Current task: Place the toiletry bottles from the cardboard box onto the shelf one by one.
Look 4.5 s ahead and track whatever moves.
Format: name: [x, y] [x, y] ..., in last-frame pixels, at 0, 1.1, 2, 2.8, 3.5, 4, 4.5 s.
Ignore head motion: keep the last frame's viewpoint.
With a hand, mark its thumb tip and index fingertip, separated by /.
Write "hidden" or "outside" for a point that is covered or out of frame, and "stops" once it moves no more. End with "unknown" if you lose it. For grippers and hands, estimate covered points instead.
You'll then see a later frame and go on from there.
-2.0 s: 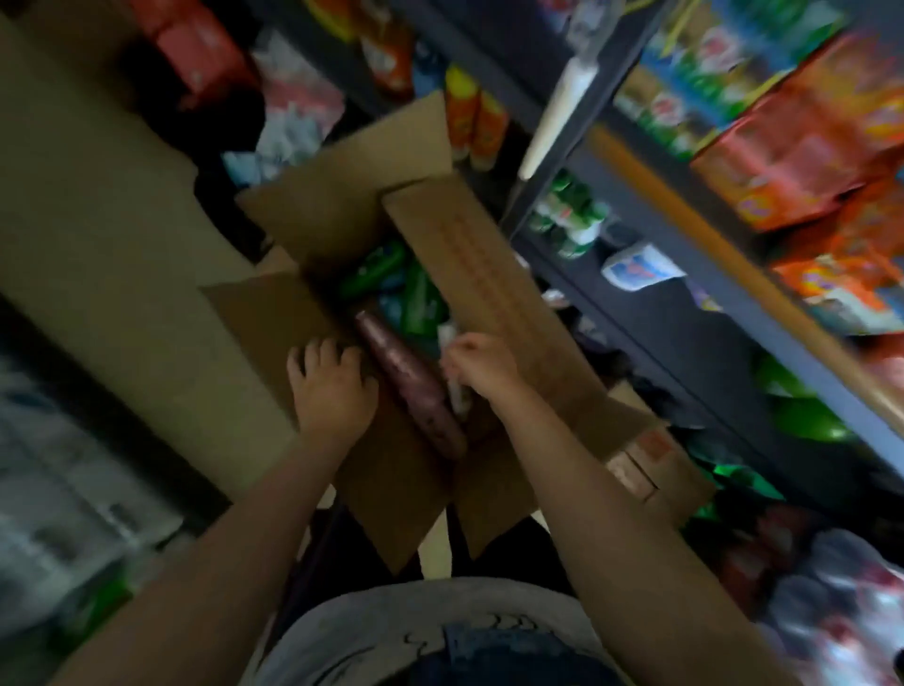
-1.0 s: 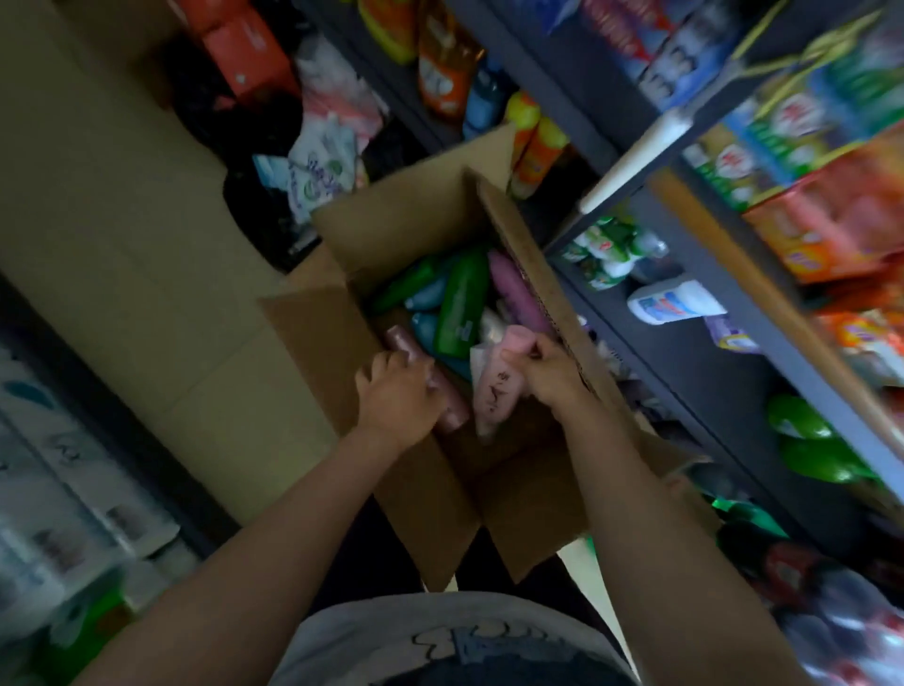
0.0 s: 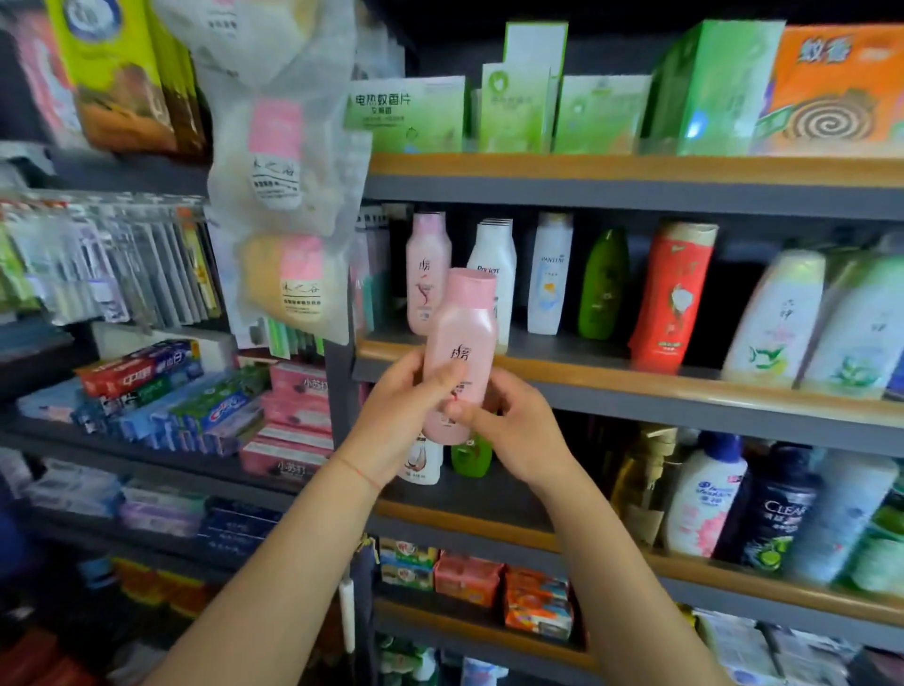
pale pink shampoo bottle: [459, 354] [416, 280] stops
white Pantene bottle: hidden hidden hidden hidden outside outside [308, 679]
left hand: [463, 369]/[462, 352] [389, 373]/[398, 331] [389, 376]/[398, 331] [315, 618]/[322, 596] outside outside [252, 664]/[274, 659]
right hand: [444, 403]/[452, 376] [416, 316]/[435, 307] [419, 306]/[447, 293] [355, 575]/[350, 582] outside outside [359, 631]/[321, 665]

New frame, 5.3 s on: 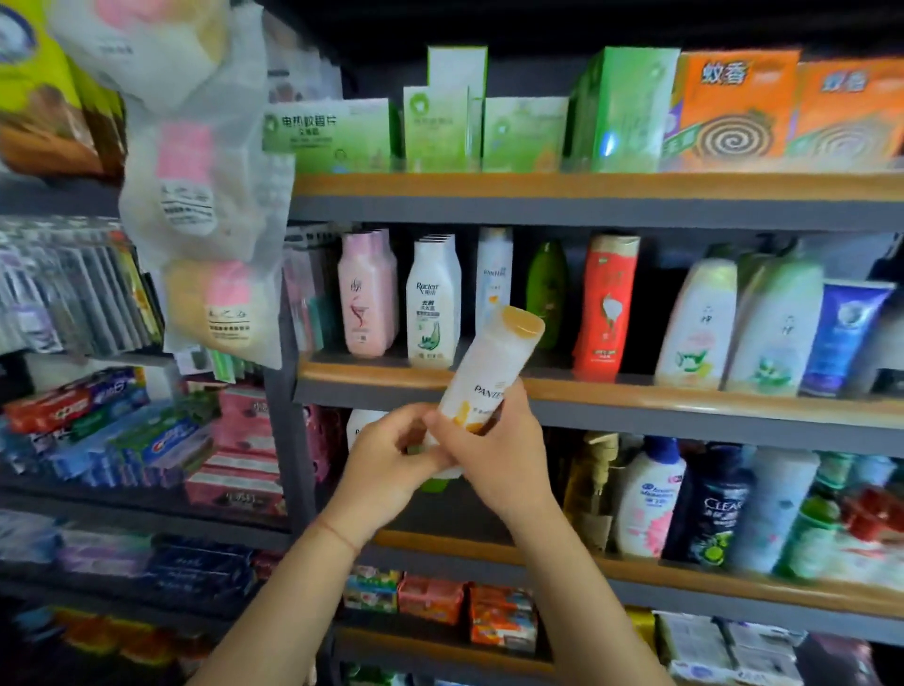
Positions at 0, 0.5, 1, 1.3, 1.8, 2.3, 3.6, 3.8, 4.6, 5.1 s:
white Pantene bottle: [480, 389] [471, 390] [507, 292] [498, 299] [489, 297] [493, 298] hidden hidden [493, 313] [493, 313]
rose pink tapered bottle: hidden hidden hidden hidden hidden hidden outside outside outside [487, 506]
left hand: [460, 449]/[457, 418] [473, 434]/[475, 401] [447, 388]/[445, 352] [443, 393]/[446, 354] [442, 390]/[445, 354] [443, 390]/[446, 354] outside outside [305, 645]/[307, 652] [509, 526]/[495, 491]
right hand: [428, 414]/[470, 384] [435, 396]/[471, 389] [476, 321]/[511, 308] [473, 319]/[513, 311] [470, 320]/[501, 313] [469, 320]/[496, 315] outside outside outside [454, 534]/[478, 520]

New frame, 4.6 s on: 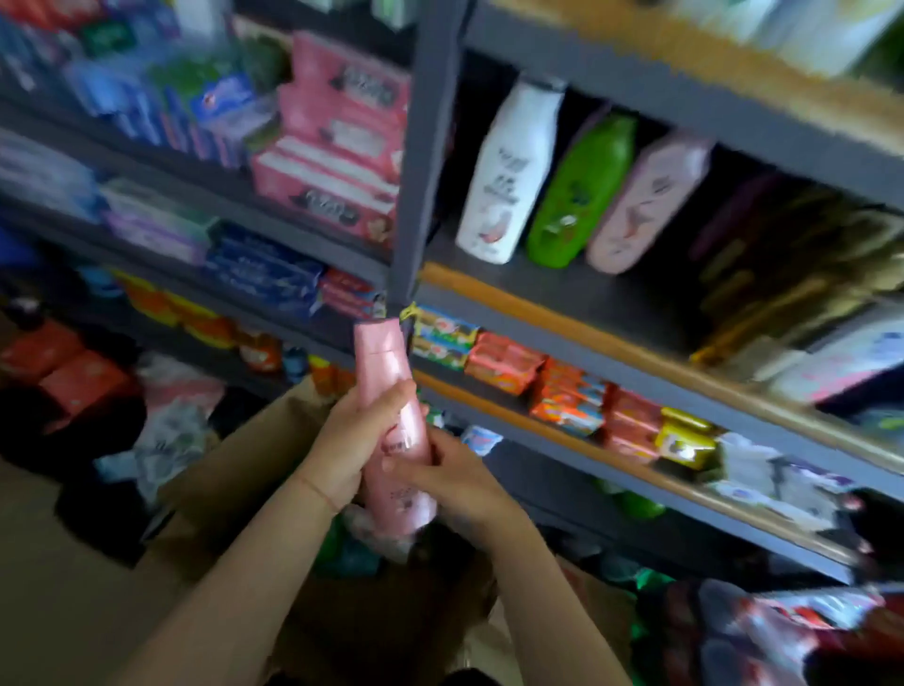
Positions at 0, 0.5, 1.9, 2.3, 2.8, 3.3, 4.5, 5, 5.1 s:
rose pink tapered bottle: [391, 424] [692, 303] [673, 249] [683, 249] [694, 254] hidden hidden [713, 252] [713, 252]
pearl white tapered bottle: [376, 535] [376, 535] [376, 535] [376, 535] [376, 535] [376, 535] [354, 485] [619, 279] [658, 266]
left hand: [416, 386]/[414, 391] [765, 337]/[741, 286] [561, 346]/[579, 315] [560, 348]/[579, 315] [561, 345]/[580, 308] [315, 552]/[306, 542] [335, 451]/[354, 452] [673, 292]/[665, 272] [708, 294]/[711, 261]
right hand: [384, 475]/[391, 448] [675, 325]/[679, 317] [626, 279]/[687, 293] [640, 271]/[700, 286] [653, 275]/[699, 293] [365, 537]/[359, 541] [349, 490]/[346, 495] [628, 337]/[642, 315] [667, 321]/[684, 298]

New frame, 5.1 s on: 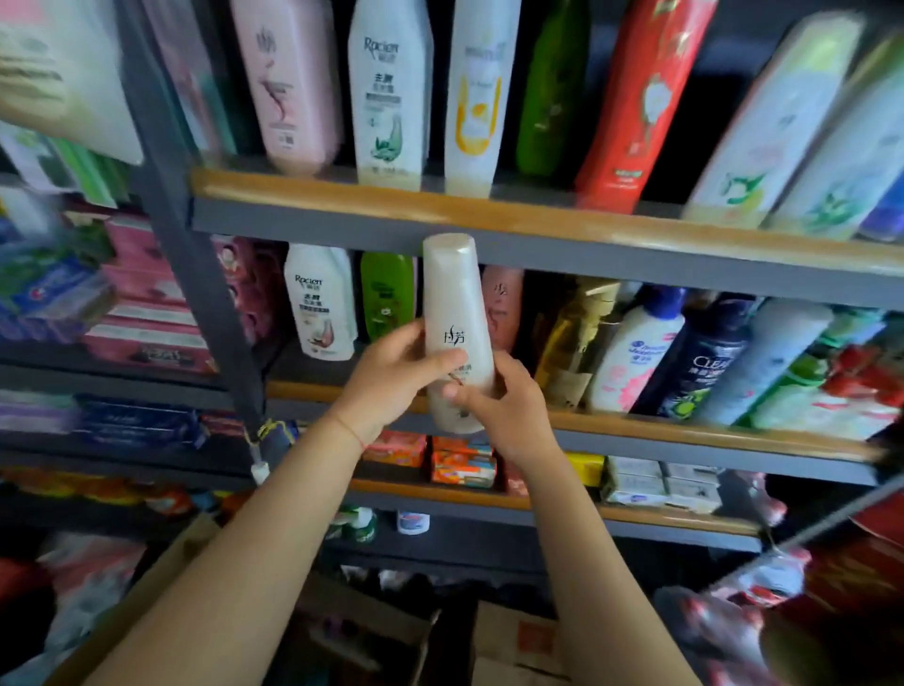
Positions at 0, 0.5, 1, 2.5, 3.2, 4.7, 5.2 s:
pearl white tapered bottle: [456, 332] [479, 331] [484, 334] hidden hidden [508, 330] [508, 330]
blue shampoo bottle: hidden hidden hidden outside outside [380, 314] [382, 307]
open cardboard box: [318, 629] [318, 629] [318, 629] outside [287, 683] [278, 630] [278, 630]
left hand: [460, 358]/[459, 331] [477, 336]/[477, 318] [473, 338]/[466, 322] outside outside [373, 335]/[358, 310] [366, 356]/[362, 316]
right hand: [443, 387]/[460, 361] [466, 367]/[488, 343] [493, 378]/[500, 351] outside outside [375, 340]/[397, 317] [383, 353]/[407, 319]

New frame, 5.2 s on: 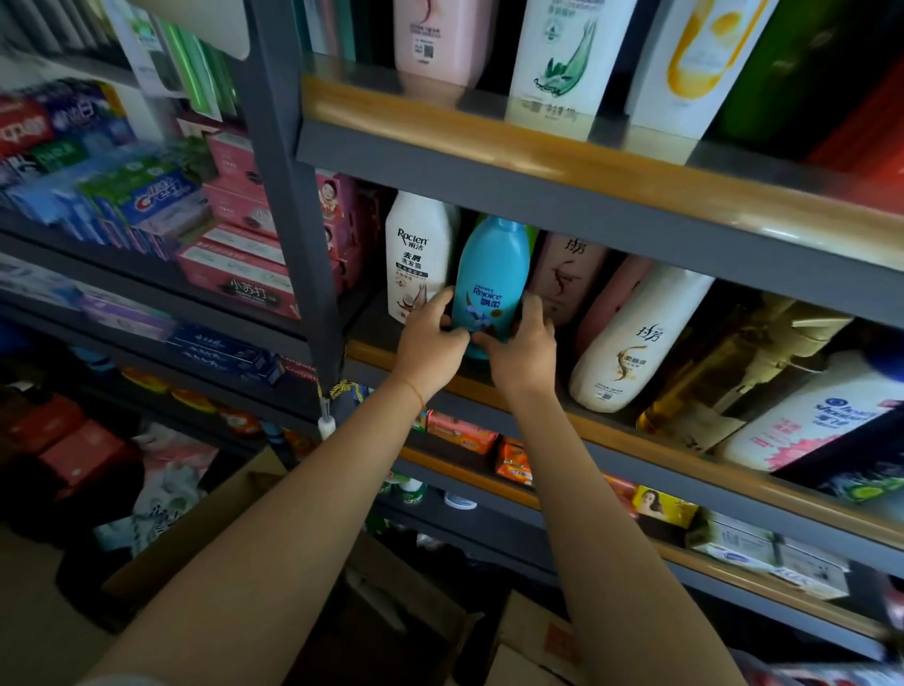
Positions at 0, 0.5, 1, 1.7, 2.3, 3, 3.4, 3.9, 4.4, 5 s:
blue shampoo bottle: [490, 283] [491, 276] [504, 247] stops
green shampoo bottle: hidden hidden hidden [301, 618] [262, 582] [398, 363] [491, 294] [482, 286] [484, 281] [503, 286]
open cardboard box: [332, 594] [332, 594] [332, 594] [245, 626] [328, 590] stops
left hand: [459, 336]/[462, 288] [463, 336]/[465, 291] [315, 453]/[327, 448] [216, 672]/[218, 651] [254, 634]/[228, 587] [380, 379]/[390, 352] [476, 321]/[480, 286] [477, 311]/[473, 291] [447, 328]/[455, 291] [405, 345]/[424, 326]
right hand: [478, 336]/[513, 301] [479, 322]/[514, 287] [345, 436]/[355, 448] [279, 616]/[285, 631] [241, 577]/[249, 579] [350, 447]/[383, 381] [463, 339]/[503, 315] [464, 342]/[509, 308] [467, 330]/[513, 298] [467, 333]/[506, 323]

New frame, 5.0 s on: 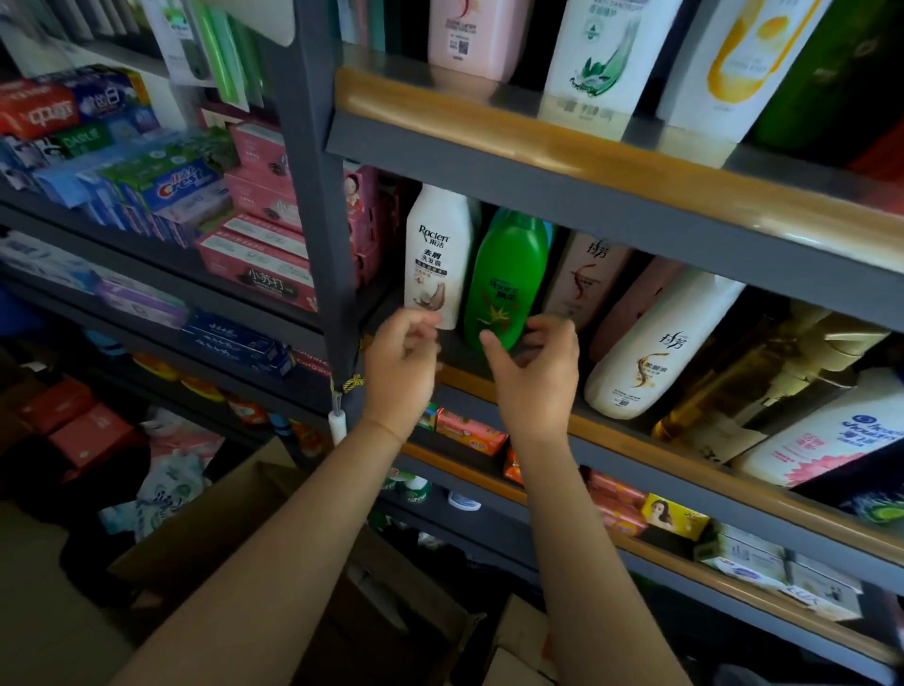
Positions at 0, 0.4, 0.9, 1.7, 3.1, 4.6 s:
blue shampoo bottle: [303, 547] [303, 547] [303, 548] [292, 551] [497, 293] hidden
open cardboard box: [325, 587] [325, 587] [252, 613] [310, 609] stops
left hand: [423, 341]/[444, 323] [241, 563]/[251, 554] [207, 623]/[215, 606] [252, 534]/[258, 510] [501, 339]/[479, 299] [303, 585]/[308, 586]
right hand: [487, 332]/[526, 324] [277, 590]/[284, 595] [271, 575]/[270, 585] [249, 594]/[269, 563] [483, 357]/[522, 325] [339, 551]/[363, 533]

